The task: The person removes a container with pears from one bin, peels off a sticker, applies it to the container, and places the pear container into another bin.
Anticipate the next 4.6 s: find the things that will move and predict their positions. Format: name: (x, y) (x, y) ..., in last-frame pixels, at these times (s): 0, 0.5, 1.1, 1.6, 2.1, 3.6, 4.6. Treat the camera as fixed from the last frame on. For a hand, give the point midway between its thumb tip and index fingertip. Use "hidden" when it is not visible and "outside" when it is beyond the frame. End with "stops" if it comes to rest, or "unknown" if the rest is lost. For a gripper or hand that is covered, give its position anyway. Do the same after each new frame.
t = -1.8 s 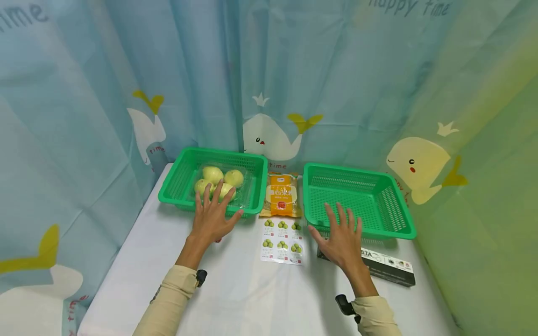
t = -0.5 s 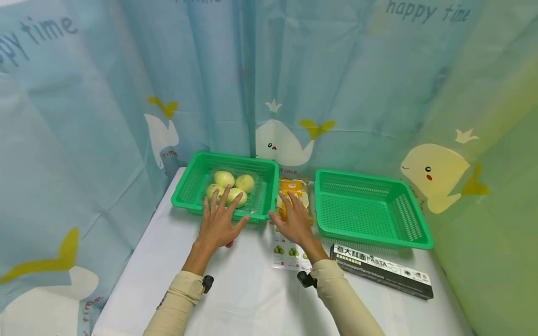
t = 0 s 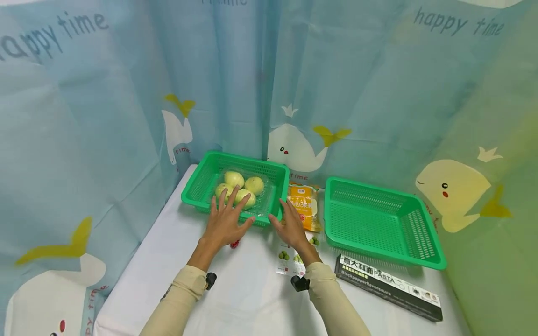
left hand: (261, 206) (259, 198) (251, 180) (243, 172) (240, 170) (248, 168) (219, 171)

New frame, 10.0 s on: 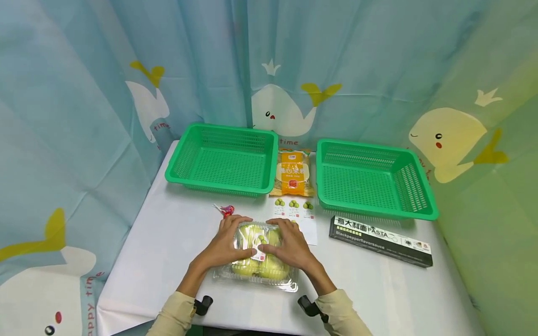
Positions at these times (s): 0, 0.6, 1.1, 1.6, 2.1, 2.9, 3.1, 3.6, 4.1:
clear plastic container of pears: (257, 255) (257, 255) (257, 255) (257, 255) (257, 255) (266, 258) (277, 257) (312, 271) (329, 278)
pear label sticker: (260, 250) (259, 250) (260, 248) (259, 250) (260, 248) (266, 253) (280, 252) (318, 265) (335, 277)
left hand: (265, 235) (263, 231) (258, 224) (257, 224) (253, 222) (253, 223) (272, 217) (317, 193) (332, 185)
right hand: (273, 234) (272, 238) (275, 229) (271, 232) (286, 225) (308, 231) (322, 233) (364, 253) (385, 265)

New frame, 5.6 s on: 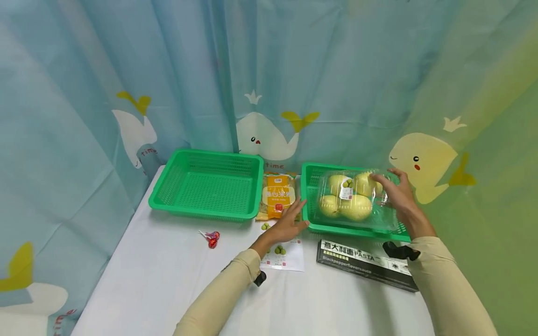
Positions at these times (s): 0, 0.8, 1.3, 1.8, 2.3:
clear plastic container of pears: (355, 199) (347, 200) (344, 204) stops
right hand: (393, 172) (385, 179) (383, 184) stops

